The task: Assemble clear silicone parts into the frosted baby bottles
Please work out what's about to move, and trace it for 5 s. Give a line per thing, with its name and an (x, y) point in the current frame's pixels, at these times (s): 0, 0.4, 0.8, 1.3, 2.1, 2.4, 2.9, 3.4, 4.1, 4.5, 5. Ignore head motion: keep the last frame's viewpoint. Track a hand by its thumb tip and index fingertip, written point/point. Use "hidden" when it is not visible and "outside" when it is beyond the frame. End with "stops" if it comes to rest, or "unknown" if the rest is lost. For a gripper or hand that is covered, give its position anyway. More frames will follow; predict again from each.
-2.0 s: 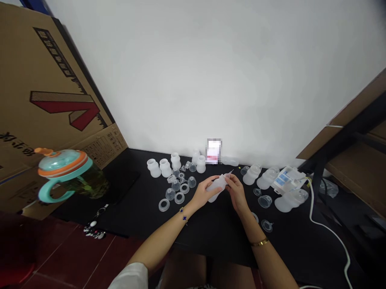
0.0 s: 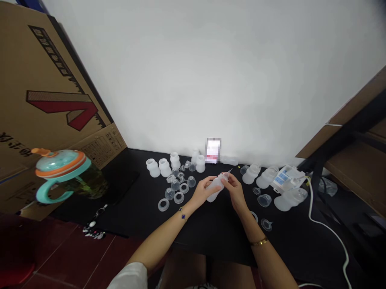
frosted baby bottle with spout top: (215, 187) (215, 187) (216, 190) (216, 191) (216, 188) (216, 188) (217, 193) (218, 194) (219, 192) (219, 192) (219, 197)
left hand: (221, 187)/(219, 180) (221, 187)/(219, 179) (220, 185)/(222, 182) (220, 186)/(223, 181) (223, 189)/(221, 181) (223, 190)/(220, 180) (224, 190)/(224, 185) (225, 192)/(225, 186) (226, 194)/(225, 187) (226, 195)/(224, 185) (225, 192)/(226, 190)

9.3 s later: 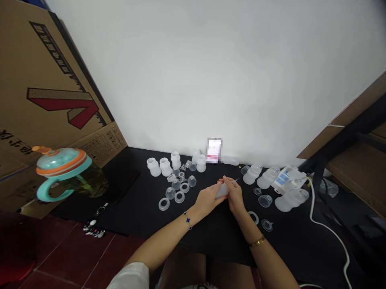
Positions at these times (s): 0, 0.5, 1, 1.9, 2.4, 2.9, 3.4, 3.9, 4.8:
frosted baby bottle with spout top: (223, 191) (223, 190) (219, 186) (217, 186) (220, 185) (221, 186) (221, 186) (226, 184) (226, 184)
clear dome bottle cap: (192, 181) (192, 181) (192, 181) (192, 181) (197, 181) (201, 182) (205, 182) (207, 175) (207, 174)
left hand: (225, 197)/(223, 182) (224, 196)/(224, 182) (224, 191)/(220, 180) (218, 182)/(217, 178) (211, 179)/(206, 170) (202, 178)/(202, 171) (207, 186)/(206, 175) (210, 175)/(206, 169) (208, 172)/(206, 171)
right hand: (223, 177)/(223, 179) (225, 177)/(223, 180) (227, 175)/(221, 177) (221, 178)/(218, 176) (225, 177)/(223, 174) (225, 176)/(223, 174) (225, 176)/(223, 175) (230, 172)/(223, 175) (223, 176)/(222, 175)

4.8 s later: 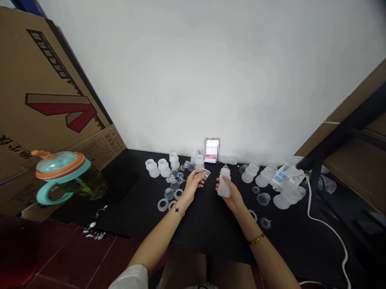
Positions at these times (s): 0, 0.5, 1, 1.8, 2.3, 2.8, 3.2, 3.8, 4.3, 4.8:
frosted baby bottle with spout top: (224, 183) (223, 181) (223, 181) (212, 183) stops
left hand: (206, 172)/(204, 171) (203, 169)/(205, 172) (200, 167)/(205, 172) (197, 167)/(199, 168) (204, 171)/(203, 167) (206, 172)/(204, 168) (207, 173)/(205, 169) (208, 174)/(206, 169) (207, 172)/(207, 168) (210, 175)/(206, 165)
right hand: (222, 175)/(221, 174) (225, 173)/(218, 174) (227, 172)/(217, 175) (208, 189)/(211, 179) (208, 187)/(211, 180) (208, 187)/(211, 180) (208, 187)/(211, 180) (209, 186)/(212, 178) (209, 185)/(212, 177) (209, 185)/(213, 173)

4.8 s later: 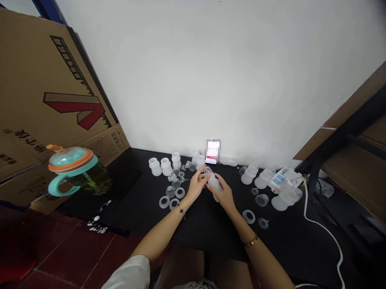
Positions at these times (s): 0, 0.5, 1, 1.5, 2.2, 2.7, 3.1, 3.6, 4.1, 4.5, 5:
left hand: (210, 175)/(207, 165) (210, 184)/(211, 166) (207, 183)/(209, 166) (206, 183)/(208, 167) (204, 177)/(202, 163) (209, 174)/(201, 161) stops
right hand: (209, 185)/(214, 174) (213, 183)/(215, 174) (211, 186)/(213, 175) (210, 186)/(213, 174) (212, 183)/(216, 173) (212, 183)/(216, 175) (212, 184)/(215, 175) (211, 186)/(214, 177) (211, 188)/(213, 178) (211, 187)/(213, 177) (220, 176)/(210, 181)

